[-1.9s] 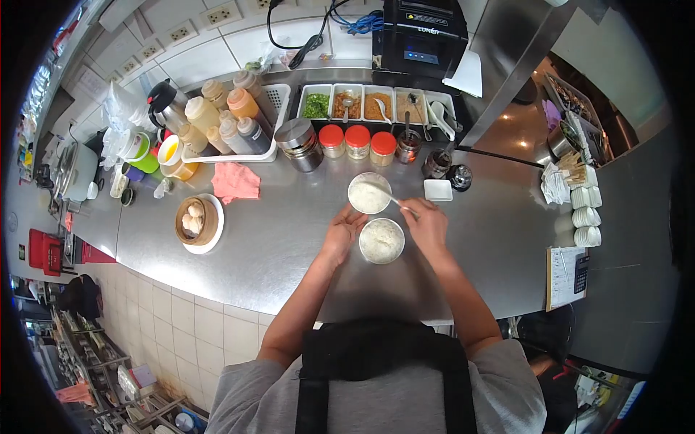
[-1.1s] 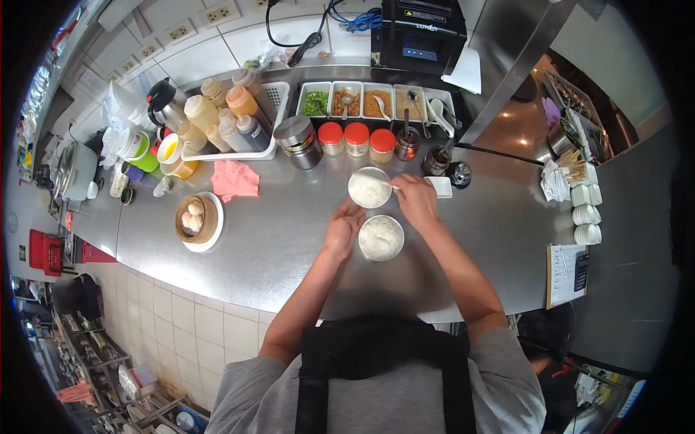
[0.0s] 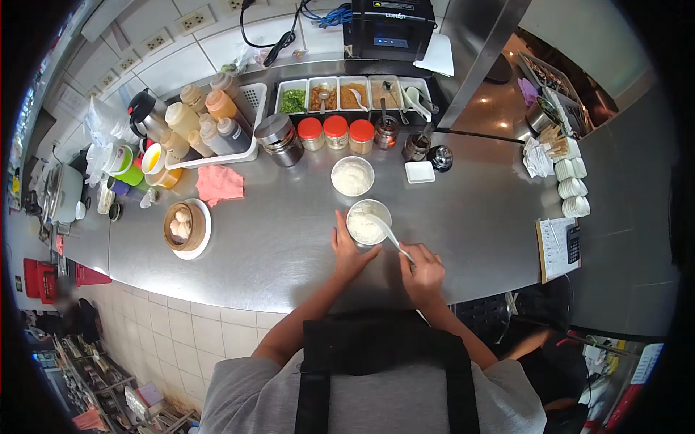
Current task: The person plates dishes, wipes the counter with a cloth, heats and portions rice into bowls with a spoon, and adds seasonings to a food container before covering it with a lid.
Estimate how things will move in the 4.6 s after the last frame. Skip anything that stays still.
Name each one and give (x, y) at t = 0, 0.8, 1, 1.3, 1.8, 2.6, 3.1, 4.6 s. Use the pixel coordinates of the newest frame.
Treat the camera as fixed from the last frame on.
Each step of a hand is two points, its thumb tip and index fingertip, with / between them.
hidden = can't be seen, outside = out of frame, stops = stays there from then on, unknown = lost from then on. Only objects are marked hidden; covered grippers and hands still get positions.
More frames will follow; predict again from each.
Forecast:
white rice paddle: (389, 233) (372, 238) (374, 232) (372, 214) (385, 231) (376, 212) (402, 223) (414, 92)
left hand: (380, 246)/(338, 212) (378, 248)/(346, 213) (377, 248)/(347, 213) (377, 249)/(348, 215) (377, 247)/(342, 212) (54, 168)/(32, 142) (359, 259)/(325, 213) (262, 238)/(247, 233)
right hand: (404, 254)/(403, 245) (397, 250)/(393, 245) (400, 245)/(395, 240) (395, 225)/(390, 221) (411, 237)/(405, 230) (395, 227)/(393, 217) (425, 230)/(422, 224) (411, 91)/(411, 86)

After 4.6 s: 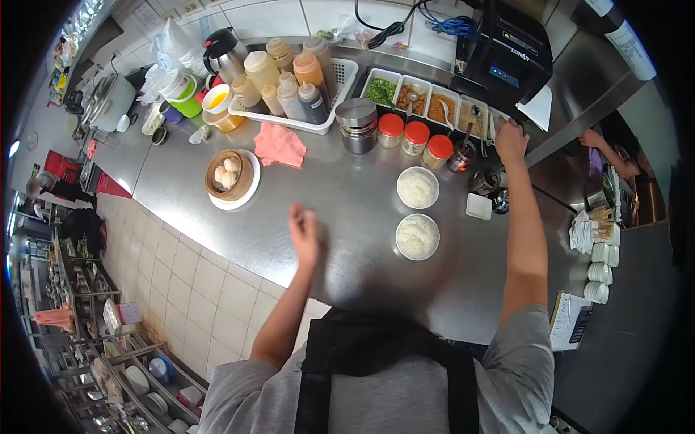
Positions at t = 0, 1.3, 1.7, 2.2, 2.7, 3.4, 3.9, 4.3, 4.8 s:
white bowl of rice: (417, 188) (417, 188) (417, 188) (417, 188) (417, 188) (427, 193) (442, 211) (461, 246) (485, 241)
white bowl of rice: (417, 237) (540, 200) (552, 171) (577, 138) stops
plate with bamboo dumpling steamer: (232, 178) (294, 217) (298, 222) (303, 220) (305, 229) (317, 231) stops
pink cloth: (280, 145) (280, 145) (280, 145) (280, 145) (279, 146) (410, 239) (441, 254) (442, 238) (414, 258)
left hand: (309, 216)/(294, 205) (292, 247)/(290, 249) (299, 253)/(295, 256) (300, 249)/(297, 252) (286, 258)/(286, 261) (416, 218)/(430, 167) (437, 236)/(435, 176) (440, 270)/(448, 196) (452, 260)/(475, 197)
right hand: (500, 127)/(501, 121) (533, 207)/(571, 194) (549, 169)/(579, 170) (455, 201)/(445, 197) (305, 164)/(296, 158) (405, 273)/(416, 249) (465, 246)/(467, 229) (455, 215)/(440, 210) (479, 239)/(469, 221)

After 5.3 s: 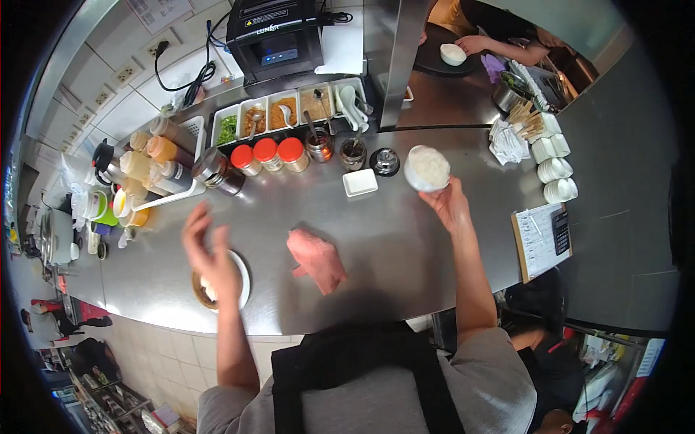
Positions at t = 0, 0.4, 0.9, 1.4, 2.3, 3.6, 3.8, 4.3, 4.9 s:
white bowl of rice: (427, 169) (446, 108) (451, 54) stops
plate with bamboo dumpling steamer: (221, 280) (221, 280) (216, 277) (230, 237) (230, 237) (233, 243) (236, 252) (339, 250) (455, 126)
pink cloth: (316, 259) (316, 259) (316, 259) (313, 263) (298, 267) (298, 267) (298, 267) (298, 267) (309, 287)
small beige squeeze bottle: (134, 190) (134, 190) (134, 190) (132, 190) (198, 216) (277, 183) stops
left hand: (223, 229)/(207, 219) (184, 321)/(188, 316) (218, 303)/(217, 302) (155, 200)/(142, 193) (189, 234)/(168, 215) (236, 262)/(230, 261) (237, 273)/(229, 271) (310, 267)/(302, 255) (314, 279)/(301, 259)
right hand: (450, 173)/(433, 167) (456, 112)/(452, 108) (424, 141)/(424, 133) (314, 258)/(315, 249) (214, 229)/(193, 199) (267, 200)/(283, 162) (293, 211)/(301, 193) (389, 245)/(380, 238) (467, 145)/(464, 143)

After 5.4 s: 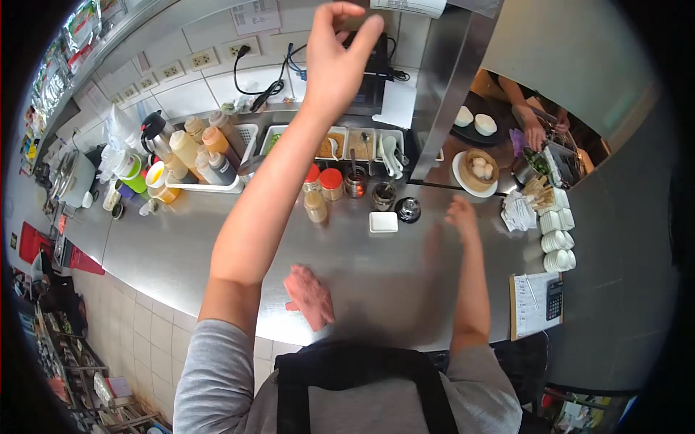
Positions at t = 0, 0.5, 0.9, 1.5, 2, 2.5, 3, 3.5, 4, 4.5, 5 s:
pink cloth: (309, 297) (309, 297) (309, 297) (309, 297) (309, 297) (309, 297) (303, 294) (298, 294) (307, 306) (427, 283) (475, 297)
white paper order ticket: (409, 7) (371, 260) (360, 270) (357, 268) (357, 268) (324, 210) outside stops
left hand: (371, 27)/(354, 16) (353, 271)/(355, 267) (352, 286)/(353, 274) (351, 288)/(351, 267) (350, 288)/(350, 267) (318, 279)/(314, 256) (310, 304)/(309, 293) (247, 272)/(242, 261) (267, 214)/(269, 200) (292, 3)/(300, 7) (297, 268)/(299, 266)
right hand: (452, 205)/(451, 198) (400, 257)/(387, 257) (365, 269)/(367, 260) (371, 281)/(367, 273) (377, 284)/(373, 276) (346, 218)/(344, 212) outside (294, 306)/(282, 299) (314, 315)/(302, 311) (417, 282)/(415, 269) (477, 280)/(491, 272)

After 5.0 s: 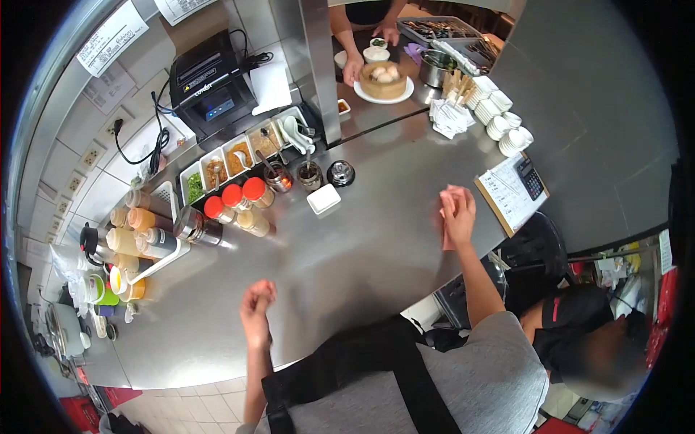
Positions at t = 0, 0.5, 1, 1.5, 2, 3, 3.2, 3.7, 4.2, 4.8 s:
pink cloth: (451, 217) (393, 163) (429, 303) (352, 236) (243, 310) (178, 423) (159, 389) (137, 384) (116, 371) hidden
left hand: (266, 290)/(267, 287) (285, 312)/(286, 307) (304, 303)/(305, 297) (283, 326)/(283, 321) (255, 371)/(256, 372) outside outside outside outside outside
right hand: (442, 202)/(452, 187) (391, 161)/(384, 153) (437, 304)/(428, 308) (351, 257)/(347, 235) (250, 313)/(233, 307) (181, 415)/(176, 416) (154, 397)/(147, 395) (138, 394)/(129, 390) (108, 374)/(107, 369) outside

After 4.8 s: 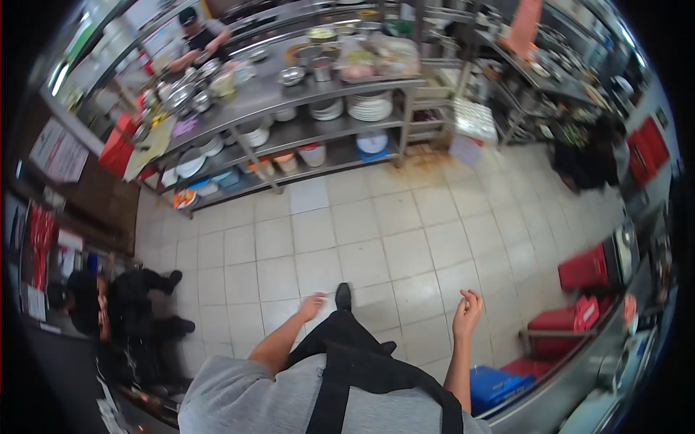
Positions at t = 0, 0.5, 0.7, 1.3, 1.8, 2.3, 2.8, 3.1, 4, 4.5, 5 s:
clear plastic container of soup: (224, 82) (224, 82) (224, 82) (224, 82) (225, 84) (224, 80) (231, 74) (245, 110) (223, 433) outside outside
left hand: (317, 305)/(321, 300) (229, 294)/(230, 296) (213, 215)/(217, 218) (193, 85)/(195, 86) (215, 84)/(215, 86) (214, 79)/(215, 81) (222, 69)/(223, 70) (238, 96)/(239, 97) outside outside outside
right hand: (463, 299)/(460, 292) (312, 168)/(311, 168) (283, 130)/(285, 131) (230, 76)/(232, 77) (232, 79)/(235, 80) (229, 76)/(234, 76) (233, 74)/(238, 75) (238, 117)/(243, 120) (200, 431)/(202, 433) outside outside

